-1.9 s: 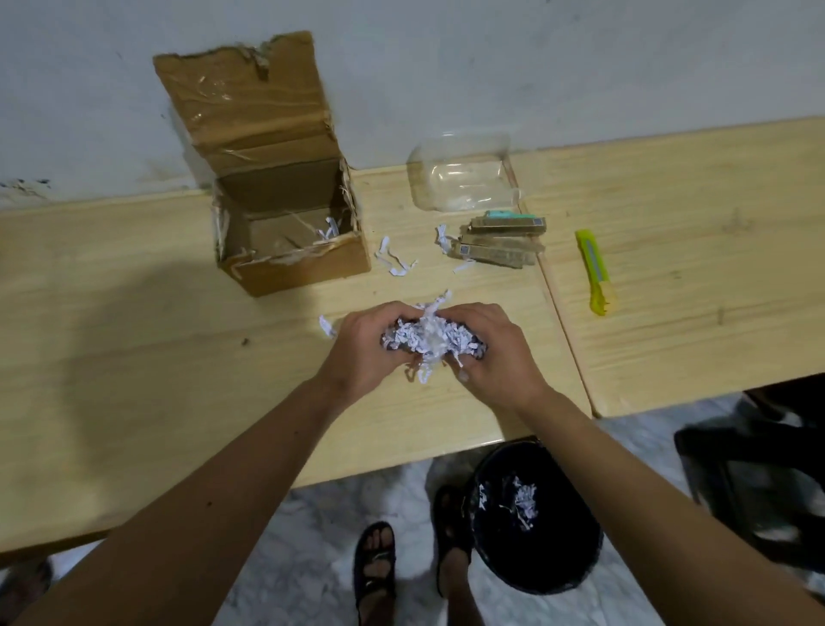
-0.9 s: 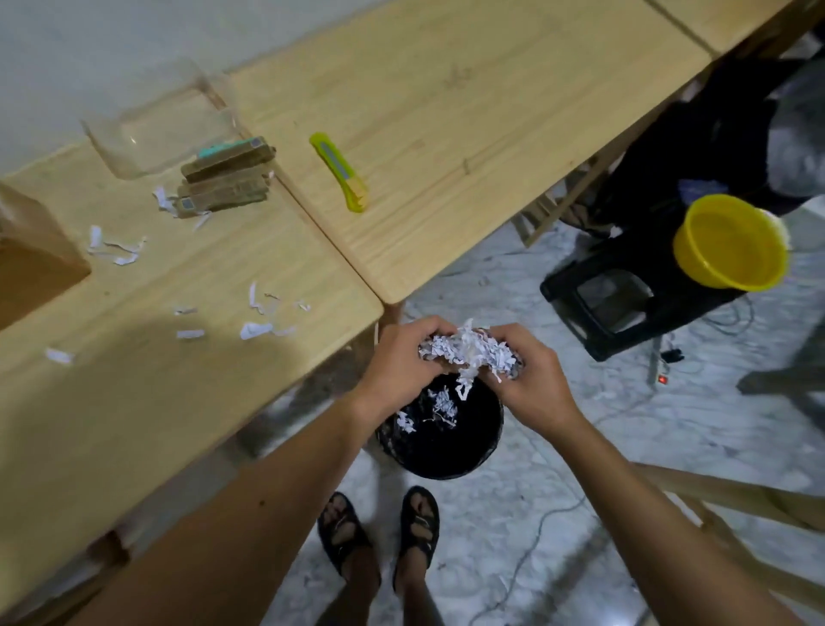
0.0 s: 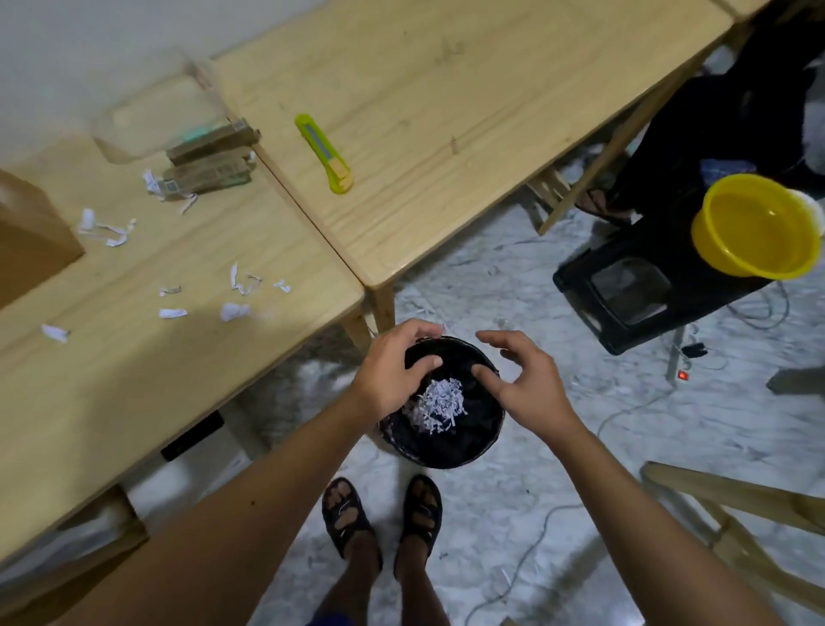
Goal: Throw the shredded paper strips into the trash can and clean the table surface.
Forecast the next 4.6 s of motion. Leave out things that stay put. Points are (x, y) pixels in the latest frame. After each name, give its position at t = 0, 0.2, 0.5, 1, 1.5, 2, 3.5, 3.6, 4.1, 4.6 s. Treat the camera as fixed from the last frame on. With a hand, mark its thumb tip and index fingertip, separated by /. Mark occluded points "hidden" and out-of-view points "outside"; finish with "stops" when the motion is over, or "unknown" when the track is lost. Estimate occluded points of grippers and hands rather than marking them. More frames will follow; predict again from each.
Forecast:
small bunch of white paper scraps: (233, 307) (233, 307) (233, 307) (153, 321) (55, 327) hidden (168, 310) (159, 306) (157, 288) (142, 300)
left hand: (439, 357)/(439, 332) (371, 323)/(366, 298) (190, 345)/(133, 310) (120, 383)/(8, 355) (127, 384)/(20, 351) (134, 384)/(38, 326) (89, 332)/(74, 289) stops
right hand: (476, 368)/(479, 339) (418, 327)/(421, 293) (267, 321)/(273, 264) (161, 326)/(139, 305) (97, 341)/(49, 340) (105, 324)/(81, 321) (124, 266)/(103, 250) (142, 271)/(116, 262) (202, 231)/(182, 212) (149, 295)/(135, 266)

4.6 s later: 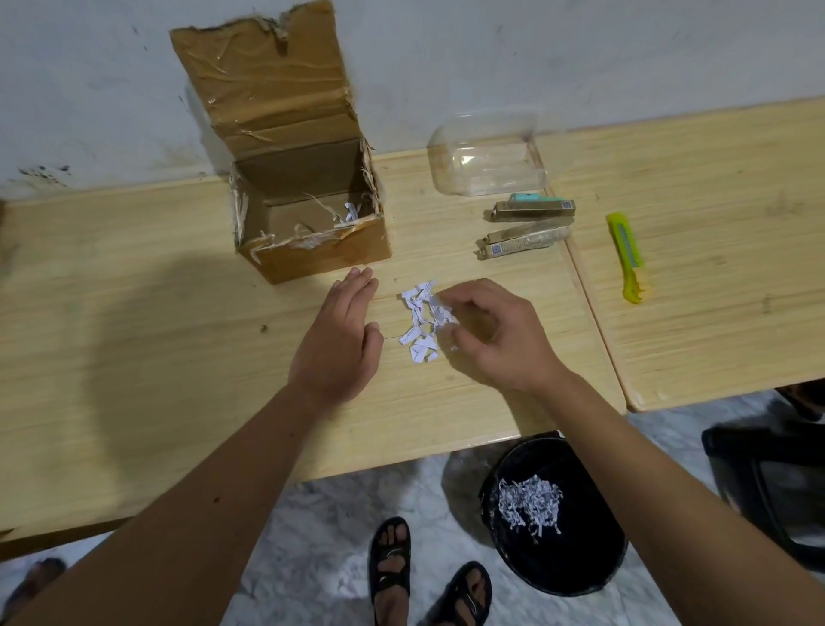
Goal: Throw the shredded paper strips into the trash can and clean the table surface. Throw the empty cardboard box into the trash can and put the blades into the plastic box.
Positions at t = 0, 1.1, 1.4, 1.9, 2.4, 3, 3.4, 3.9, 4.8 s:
small bunch of white paper scraps: (425, 321) (480, 376) (523, 413) (671, 533) hidden hidden hidden hidden hidden
brown cardboard box: (309, 207) (309, 207) (309, 207) (309, 207) (309, 207) (309, 207) (309, 207) (309, 207) (328, 216)
left hand: (366, 326)/(368, 282) (371, 327)/(374, 285) (437, 345)/(453, 306) (519, 355)/(529, 323) (521, 356)/(530, 324) (512, 354)/(519, 312) (430, 312)/(423, 272) (239, 232)/(199, 221) (265, 197)/(236, 167)
right hand: (445, 326)/(444, 295) (497, 371)/(483, 366) (543, 411)/(530, 406) (656, 527)/(654, 519) (652, 533)/(651, 527) (638, 454)/(639, 450) (526, 335)/(535, 306) (326, 248)/(367, 168) (333, 204)/(355, 140)

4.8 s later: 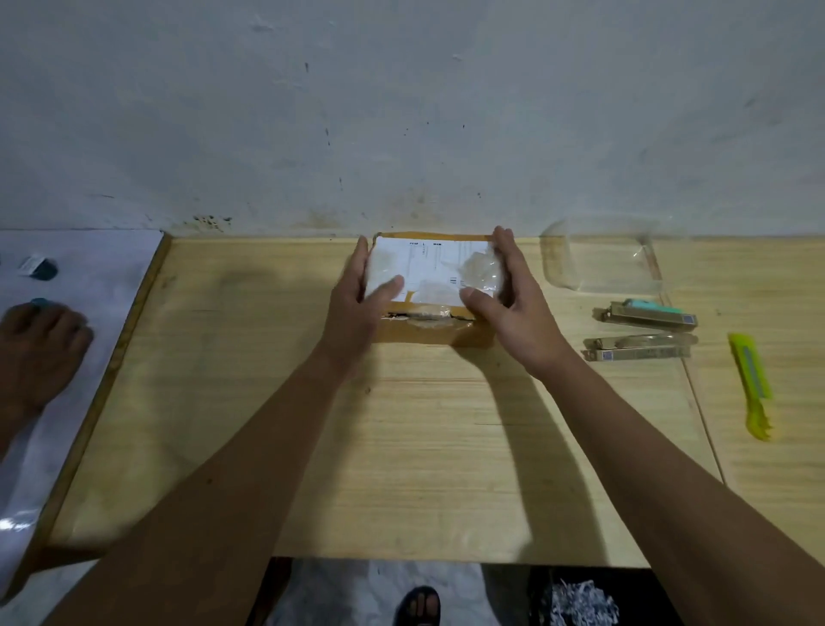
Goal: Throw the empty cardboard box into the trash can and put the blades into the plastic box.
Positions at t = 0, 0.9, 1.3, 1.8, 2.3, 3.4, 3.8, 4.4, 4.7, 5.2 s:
brown cardboard box: (432, 284) (808, 401) (784, 612) outside outside stops
bundle of blade packs: (641, 330) (641, 330) (641, 330) (641, 330) (641, 330) (624, 343) (619, 343) (601, 251) (592, 256) (606, 258)
left hand: (405, 279)/(377, 244) outside outside outside/(723, 602) outside/(810, 463) (534, 344)/(506, 297) stops
right hand: (463, 293)/(491, 236) outside outside outside outside (615, 363)/(634, 319) (611, 363)/(630, 321) (600, 275)/(606, 236) (596, 276)/(596, 235) (611, 260)/(610, 231)

